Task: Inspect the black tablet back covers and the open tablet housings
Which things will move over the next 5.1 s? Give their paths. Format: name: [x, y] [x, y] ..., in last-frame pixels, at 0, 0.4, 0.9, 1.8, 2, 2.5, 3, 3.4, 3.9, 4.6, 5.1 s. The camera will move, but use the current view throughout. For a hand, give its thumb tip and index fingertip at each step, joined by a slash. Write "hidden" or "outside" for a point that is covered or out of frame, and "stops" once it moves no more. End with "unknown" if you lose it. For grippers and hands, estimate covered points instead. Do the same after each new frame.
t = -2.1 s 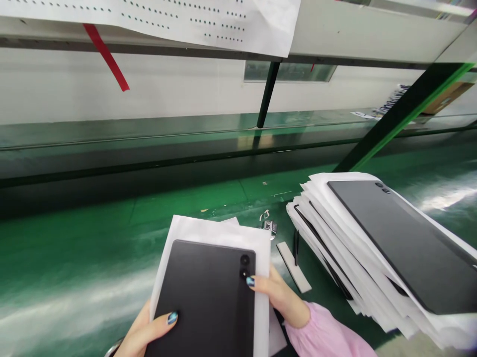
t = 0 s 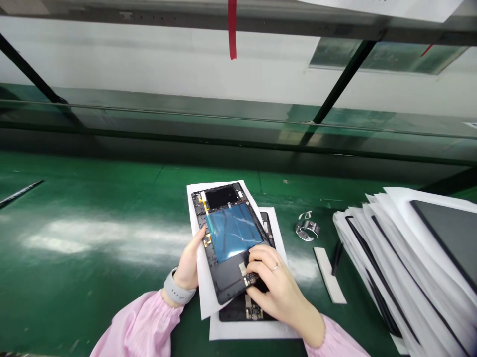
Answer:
black tablet housing with blue film inside: [230, 238] [230, 238] [239, 249] [246, 256] [246, 257] [246, 258] [250, 256] [254, 255] [256, 253] [260, 266] [258, 268]
white protective sheet: [207, 273] [206, 273] [197, 261] [291, 270] [293, 274] [297, 277] [289, 261] [293, 247] [294, 243] [221, 281] [220, 287]
left hand: [209, 227]/[227, 226] [208, 227]/[227, 225] [207, 230]/[224, 230] [210, 235]/[234, 239] [215, 232]/[236, 237] [221, 232]/[238, 234] [222, 236]/[234, 242] [226, 251]/[228, 230] [233, 254]/[231, 230] [226, 265]/[231, 233] [228, 269]/[232, 236]
right hand: [256, 277]/[247, 277] [248, 280]/[241, 283] [271, 244]/[273, 255] [277, 241]/[270, 237] [277, 241]/[271, 235] [277, 240]/[272, 231] [274, 242]/[271, 237] [278, 239]/[275, 238] [280, 239]/[276, 238] [278, 237]/[273, 233] [274, 237]/[269, 235]

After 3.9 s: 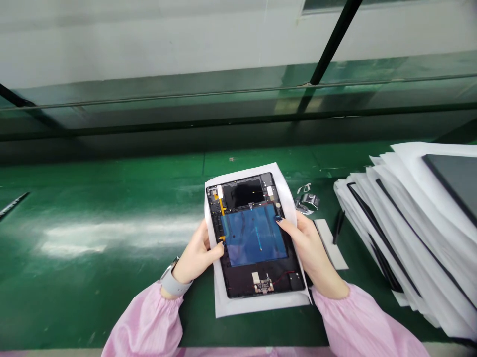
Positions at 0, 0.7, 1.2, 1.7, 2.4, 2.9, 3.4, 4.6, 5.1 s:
black tablet housing with blue film inside: [252, 236] [256, 249] [253, 251] [252, 241] [253, 241] [253, 239] [258, 247] [254, 252] [248, 260]
white protective sheet: [291, 220] [216, 269] [215, 275] [212, 265] [214, 266] [290, 213] [302, 203] [291, 216] [200, 265]
left hand: [227, 240]/[225, 216] [218, 253]/[222, 220] [220, 258]/[221, 224] [224, 242]/[222, 216] [225, 241]/[223, 215] [222, 239]/[220, 215] [221, 246]/[219, 222] [217, 248]/[216, 221] [209, 223]/[216, 218]
right hand: [275, 218]/[272, 218] [273, 217]/[269, 213] [269, 217]/[265, 215] [271, 218]/[269, 215] [274, 218]/[270, 215] [276, 220]/[271, 216] [292, 244]/[281, 219] [280, 222]/[272, 212] [272, 227]/[264, 215]

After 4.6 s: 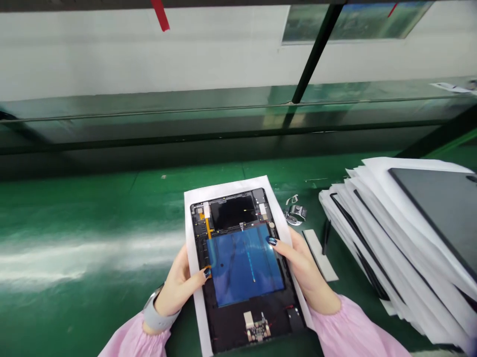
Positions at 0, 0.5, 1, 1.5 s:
black tablet housing with blue film inside: [244, 270] [238, 279] [240, 275] [243, 264]
white protective sheet: [279, 230] [188, 289] [190, 288] [285, 274]
left hand: [207, 268]/[206, 239] [198, 242]/[206, 236] [201, 239]/[205, 233] [211, 238]/[217, 233]
right hand: [268, 237]/[262, 227] [262, 243]/[254, 230] [265, 233]/[256, 231] [263, 228]/[261, 228]

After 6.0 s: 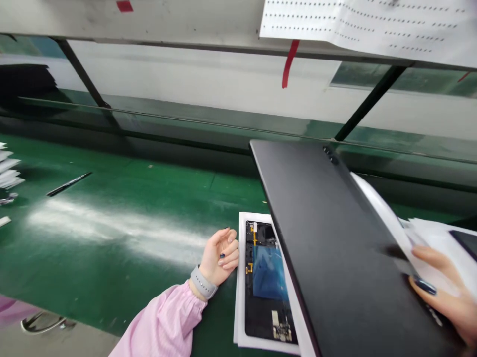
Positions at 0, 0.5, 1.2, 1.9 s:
black tablet back cover: [350, 258] [284, 242] [287, 244] [293, 245]
white protective sheet: [380, 213] [257, 263] [263, 269] [272, 272]
left hand: [231, 230]/[228, 242] [233, 241]/[227, 242] [240, 237]/[234, 241] [254, 245]/[253, 250]
right hand: [387, 261]/[391, 249] [315, 249]/[314, 241] [320, 250]/[316, 244] [328, 253]/[323, 246]

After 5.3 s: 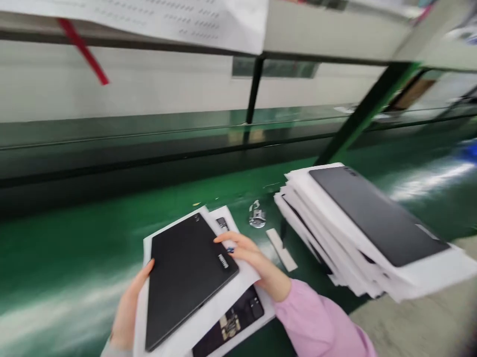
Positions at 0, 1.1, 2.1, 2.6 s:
white protective sheet: [205, 315] [157, 269] [170, 274] [225, 239]
left hand: [162, 270]/[173, 263] [167, 315]/[174, 260] unknown
right hand: [227, 254]/[216, 240] [212, 275]/[199, 260] [227, 257]/[226, 237] [225, 271]/[214, 263]

